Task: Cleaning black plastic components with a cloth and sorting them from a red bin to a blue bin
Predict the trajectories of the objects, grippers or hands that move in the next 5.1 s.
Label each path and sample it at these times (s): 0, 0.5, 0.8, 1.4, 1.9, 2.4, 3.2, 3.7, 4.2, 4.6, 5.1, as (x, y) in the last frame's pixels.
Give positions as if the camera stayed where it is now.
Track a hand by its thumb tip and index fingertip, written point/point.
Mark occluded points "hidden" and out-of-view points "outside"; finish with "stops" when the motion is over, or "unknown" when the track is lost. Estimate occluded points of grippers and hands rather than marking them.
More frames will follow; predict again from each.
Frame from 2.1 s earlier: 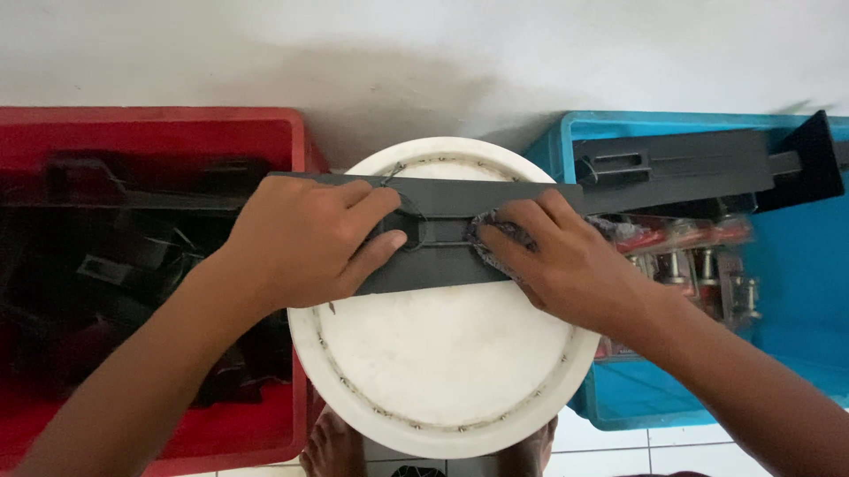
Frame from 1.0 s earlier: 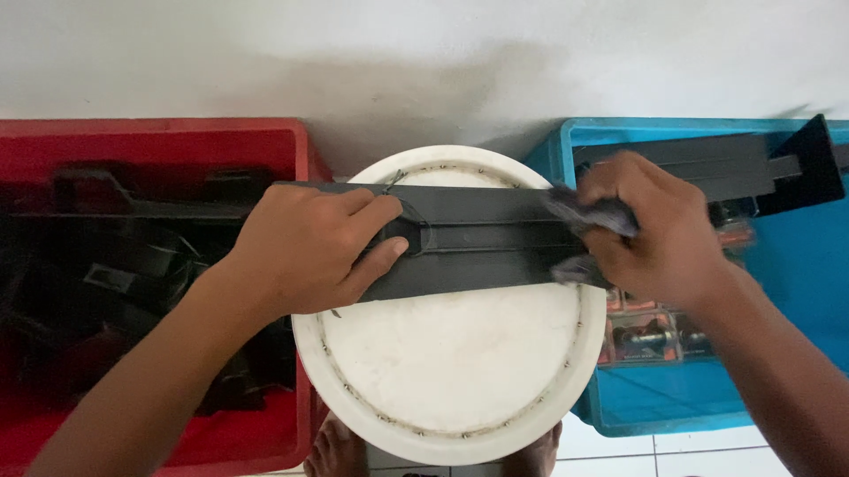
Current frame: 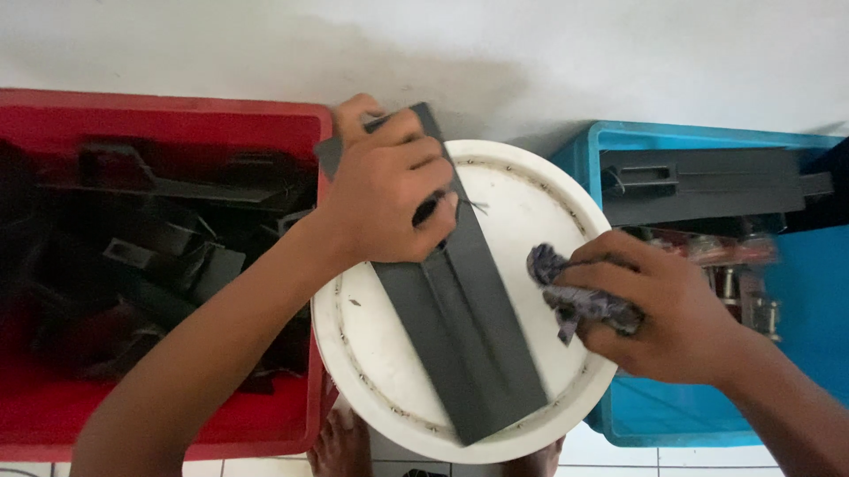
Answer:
black plastic plastering trowel: (438, 268) (431, 287) (427, 288) (423, 284) (423, 280) (429, 285) stops
purple-grey patterned cloth: (578, 298) (506, 342) (487, 268) (478, 287) (484, 315) (492, 387) (481, 179) (481, 174) (490, 193) (477, 135) (510, 149)
left hand: (453, 192)/(429, 191) (465, 229)/(463, 145) (458, 230)/(463, 158) (451, 222)/(459, 155) (450, 222)/(457, 154) (463, 221)/(453, 128) (442, 246)/(421, 96) (438, 245)/(416, 110) (440, 241)/(416, 106) (439, 244)/(419, 113) (438, 254)/(418, 106)
right hand: (581, 324)/(556, 285) (507, 382)/(477, 348) (495, 296)/(462, 264) (479, 313)/(465, 285) (477, 332)/(462, 309) (479, 463)/(491, 435) (472, 210)/(452, 187) (465, 202)/(460, 186) (467, 237)/(468, 229) (458, 183)/(451, 166) (460, 210)/(460, 209)

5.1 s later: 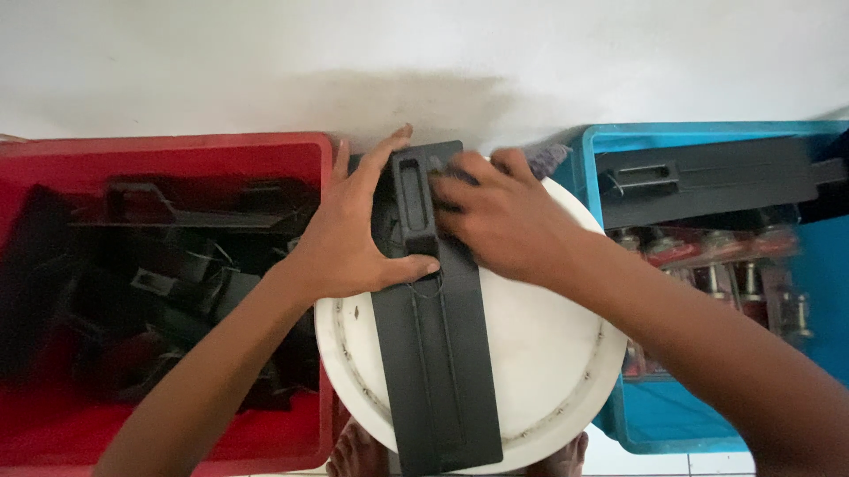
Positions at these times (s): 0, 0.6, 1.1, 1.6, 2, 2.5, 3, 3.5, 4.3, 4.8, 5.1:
black plastic plastering trowel: (427, 302) (428, 304) (424, 307) (426, 306) (428, 307) (426, 306) (426, 301) (429, 301) (428, 307) (432, 318) (445, 312)
purple-grey patterned cloth: (497, 166) (486, 164) (487, 157) (498, 229) (489, 162) (491, 140) (510, 201) (512, 239) (516, 258) (540, 280) (605, 256)
left hand: (434, 270)/(405, 133) (434, 273)/(402, 136) (436, 273)/(400, 140) (438, 271)/(403, 138) (436, 272)/(405, 141) (436, 271)/(404, 142) (435, 270)/(404, 141) (437, 273)/(406, 141) (435, 276)/(418, 143) (399, 253)/(445, 209) (407, 274)/(422, 228)
right hand: (454, 227)/(454, 226) (456, 226)/(455, 222) (467, 224)/(462, 222) (512, 259)/(454, 283) (464, 220)/(456, 221) (477, 185)/(433, 158) (480, 247)/(445, 224) (507, 282)/(444, 267) (526, 299)/(462, 289) (554, 323)/(486, 311) (616, 306)/(526, 281)

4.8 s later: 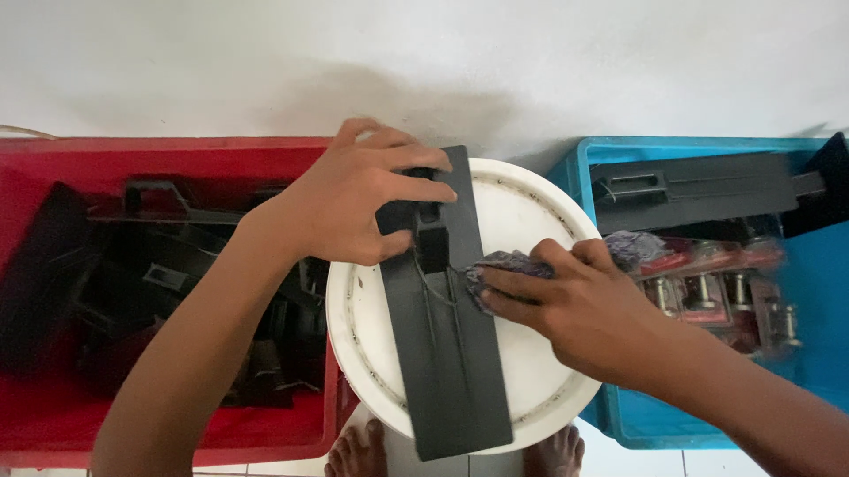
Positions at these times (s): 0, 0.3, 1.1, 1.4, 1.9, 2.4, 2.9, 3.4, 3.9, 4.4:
black plastic plastering trowel: (438, 298) (449, 294) (472, 250) (467, 253) (458, 249) (462, 251) (455, 252) (457, 251) (464, 250) (468, 250)
purple-grey patterned cloth: (537, 269) (596, 246) (508, 282) (478, 285) (414, 284) (421, 295) (456, 294) (474, 302) (461, 294) (442, 300)
left hand: (409, 238)/(451, 198) (414, 259)/(430, 216) (454, 266)/(414, 235) (447, 259)/(422, 240) (423, 224)/(452, 196) (431, 228)/(457, 200) (421, 225)/(451, 191) (423, 223)/(445, 179) stops
right hand: (551, 309)/(487, 297) (607, 293)/(524, 270) (501, 314)/(458, 298) (405, 317)/(376, 293) (357, 322)/(314, 302) (384, 346)/(350, 320) (410, 314)/(388, 285) (412, 318)/(390, 287) (415, 334)/(389, 301) (392, 335)/(371, 303)

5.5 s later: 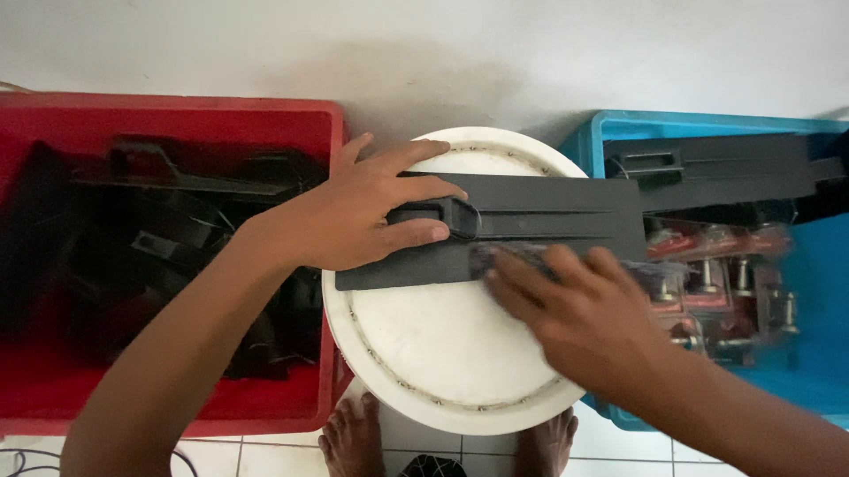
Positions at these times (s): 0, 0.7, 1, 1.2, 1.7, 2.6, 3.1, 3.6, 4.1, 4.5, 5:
black plastic plastering trowel: (487, 228) (494, 227) (500, 225) (501, 225) (497, 228) (502, 228) (489, 194) (488, 192) (488, 204) (489, 203) (510, 201)
purple-grey patterned cloth: (570, 265) (589, 258) (677, 246) (676, 213) (512, 163) (620, 183) (613, 155) (594, 135) (569, 171) (575, 183) (613, 178)
left hand: (443, 227)/(465, 197) (448, 231)/(458, 192) (449, 225)/(461, 194) (450, 229)/(460, 197) (447, 229)/(458, 198) (432, 284)/(470, 185) (446, 202)/(452, 171) (439, 145)/(453, 140) (461, 174)/(406, 169) (455, 190)/(420, 162) (453, 194)/(424, 160)
right hand: (529, 310)/(489, 280) (578, 312)/(529, 276) (687, 304)/(622, 270) (687, 252)/(630, 229) (530, 191)/(477, 202) (645, 218)/(580, 184) (643, 190)/(591, 167) (556, 188)/(549, 137) (547, 204)/(510, 177) (558, 219)/(541, 206) (598, 220)/(591, 208)

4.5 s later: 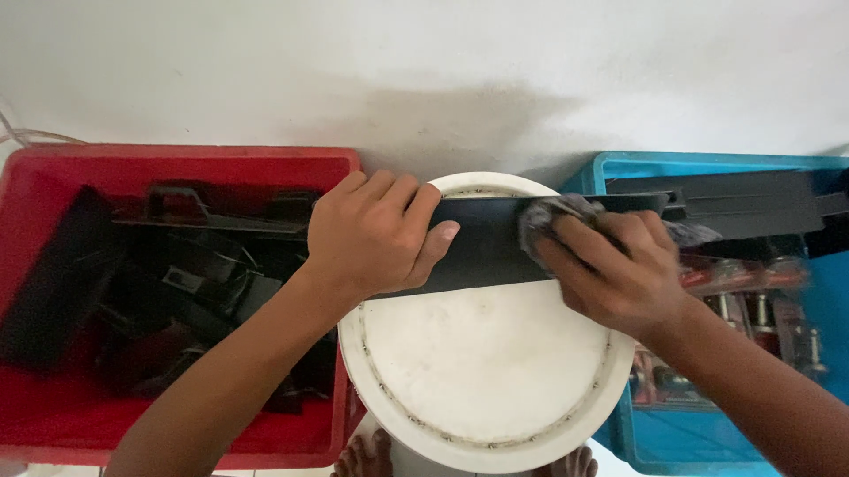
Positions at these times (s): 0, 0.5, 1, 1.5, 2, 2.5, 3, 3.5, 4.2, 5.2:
black plastic plastering trowel: (488, 242) (508, 240) (507, 240) (494, 245) (499, 242) (489, 243) (491, 242) (487, 241) (483, 245) (478, 246)
purple-grey patterned cloth: (570, 223) (606, 218) (607, 238) (547, 247) (572, 215) (539, 239) (496, 218) (483, 235) (465, 276) (394, 218)
left hand: (456, 231)/(426, 205) (454, 235)/(429, 203) (450, 235)/(427, 204) (454, 235)/(431, 202) (452, 233)/(430, 199) (451, 230)/(430, 199) (430, 282)/(428, 177) (358, 305)/(346, 189) (359, 296)/(351, 197) (360, 302)/(353, 194)
right hand: (556, 256)/(540, 243) (594, 257)/(588, 245) (597, 273)/(602, 274) (522, 285)/(537, 285) (559, 243)/(553, 243) (530, 270)/(532, 273) (496, 244)/(470, 235) (493, 265)/(465, 251) (449, 315)/(434, 293) (401, 236)/(371, 221)

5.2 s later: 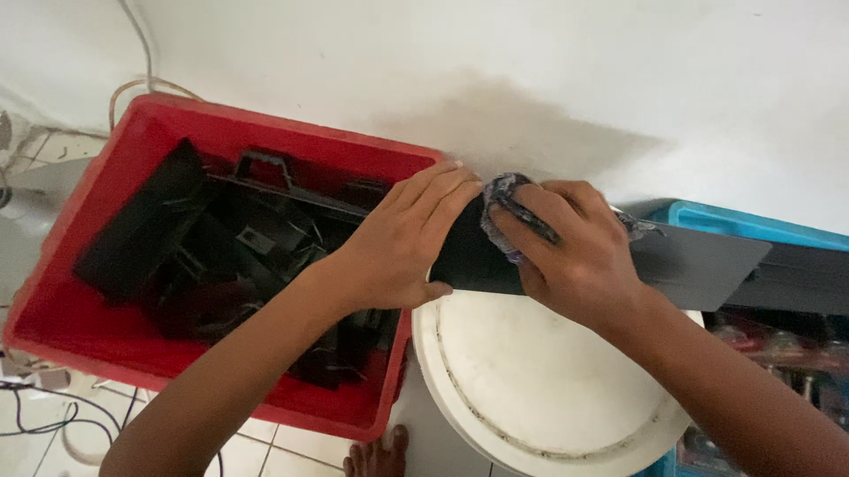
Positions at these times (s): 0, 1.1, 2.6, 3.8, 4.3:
purple-grey patterned cloth: (520, 215) (501, 242) (471, 271) (511, 237) (641, 246)
left hand: (449, 289)/(480, 187) (477, 256)/(501, 233) (482, 252)/(507, 215) (484, 253)/(509, 204) (491, 256)/(516, 203)
right hand: (523, 232)/(496, 214) (496, 268)/(477, 263) (455, 292)/(450, 285) (493, 258)/(490, 258) (637, 261)/(618, 248)

